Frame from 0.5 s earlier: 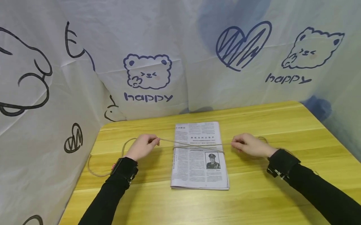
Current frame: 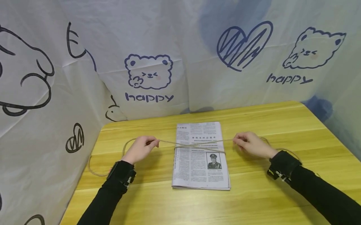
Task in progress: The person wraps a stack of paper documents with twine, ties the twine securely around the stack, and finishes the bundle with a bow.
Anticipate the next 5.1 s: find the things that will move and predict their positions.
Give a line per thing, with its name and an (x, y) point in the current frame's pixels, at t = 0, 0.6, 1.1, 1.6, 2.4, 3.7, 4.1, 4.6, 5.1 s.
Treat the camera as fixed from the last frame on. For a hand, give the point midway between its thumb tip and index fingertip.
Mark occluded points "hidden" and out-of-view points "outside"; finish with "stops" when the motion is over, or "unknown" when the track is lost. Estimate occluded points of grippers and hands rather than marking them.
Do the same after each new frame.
stack of folded newspapers: (200, 156) (200, 156) (200, 156) (200, 156) (200, 156) (202, 155) (210, 155) stops
length of brown twine: (199, 146) (199, 146) (199, 149) (199, 144) (199, 142) (197, 143) (200, 150) (202, 149) (207, 147)
left hand: (159, 142) (148, 134) (129, 142) (140, 119) (176, 115) (170, 136) (170, 164) (172, 131) (175, 126)
right hand: (230, 141) (233, 144) (241, 154) (236, 160) (216, 180) (230, 169) (239, 144) (240, 150) (246, 151)

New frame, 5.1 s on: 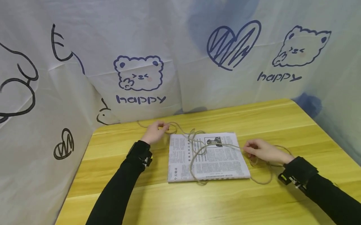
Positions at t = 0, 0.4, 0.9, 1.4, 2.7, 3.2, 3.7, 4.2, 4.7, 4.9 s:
length of brown twine: (201, 148) (204, 149) (204, 152) (204, 153) (202, 154) (202, 153) (205, 153) (203, 155) stops
left hand: (168, 127) (128, 128) (95, 145) (89, 135) (137, 134) (183, 141) (171, 150) (165, 157) stops
right hand: (239, 150) (254, 142) (264, 137) (265, 133) (245, 134) (216, 151) (224, 149) (227, 152) (232, 154) (232, 159)

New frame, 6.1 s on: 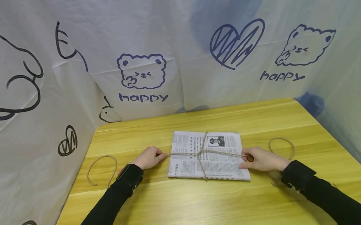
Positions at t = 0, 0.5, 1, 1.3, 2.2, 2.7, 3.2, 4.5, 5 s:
stack of folded newspapers: (208, 155) (207, 156) (204, 154) (204, 154) (203, 156) (203, 156) (203, 156) (202, 161) (203, 161)
length of brown twine: (201, 153) (203, 155) (202, 153) (201, 153) (199, 154) (199, 155) (198, 155) (197, 161) (197, 163)
left hand: (164, 156) (165, 154) (163, 159) (161, 160) (163, 150) (170, 147) (172, 155) (173, 157) (172, 158)
right hand: (238, 161) (243, 161) (241, 156) (241, 153) (237, 144) (225, 137) (226, 141) (225, 147) (227, 146)

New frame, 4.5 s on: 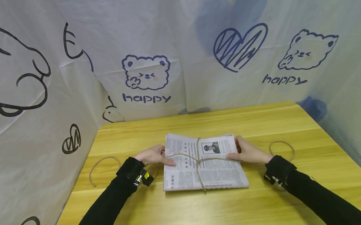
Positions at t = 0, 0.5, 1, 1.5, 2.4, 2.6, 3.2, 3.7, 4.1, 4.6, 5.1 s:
stack of folded newspapers: (203, 162) (204, 163) (202, 163) (203, 163) (204, 149) (205, 152) (204, 164) stops
length of brown twine: (199, 162) (199, 164) (199, 167) (201, 166) (201, 153) (202, 155) (204, 163) (205, 162) (205, 163) (205, 160) (206, 160)
left hand: (175, 158) (174, 159) (171, 158) (167, 156) (167, 152) (166, 154) (165, 161) (159, 163) (154, 163) (153, 155) (131, 152)
right hand: (226, 149) (228, 148) (228, 153) (230, 145) (237, 144) (240, 146) (238, 152) (243, 153) (248, 156) (245, 139) (263, 137)

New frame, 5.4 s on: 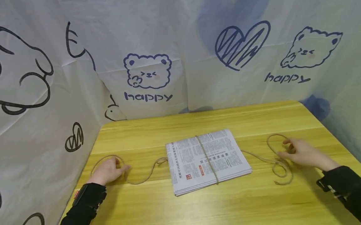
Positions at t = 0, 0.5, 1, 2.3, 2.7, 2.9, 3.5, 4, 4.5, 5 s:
length of brown twine: (207, 159) (207, 158) (207, 158) (207, 148) (206, 149) (205, 149) (209, 147) (206, 147) stops
left hand: (128, 162) (131, 166) (136, 150) (218, 109) (186, 151) (178, 167) (200, 149) (186, 141) (197, 127) (199, 131)
right hand: (272, 146) (268, 153) (264, 143) (275, 124) (273, 125) (272, 124) (276, 118) (258, 121) (222, 120) (218, 125)

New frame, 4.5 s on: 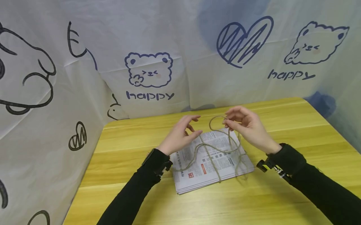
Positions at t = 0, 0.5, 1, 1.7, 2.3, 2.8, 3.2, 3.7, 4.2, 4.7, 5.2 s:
length of brown twine: (208, 146) (208, 144) (207, 145) (207, 146) (204, 146) (208, 154) (208, 154) (208, 154) (207, 151) stops
left hand: (199, 125) (201, 129) (165, 115) (115, 116) (108, 124) (118, 142) (143, 139) (174, 155) (161, 144) (157, 146) (142, 148)
right hand: (224, 119) (220, 123) (233, 140) (243, 147) (259, 122) (259, 128) (237, 141) (233, 153) (237, 139) (238, 149) (242, 143)

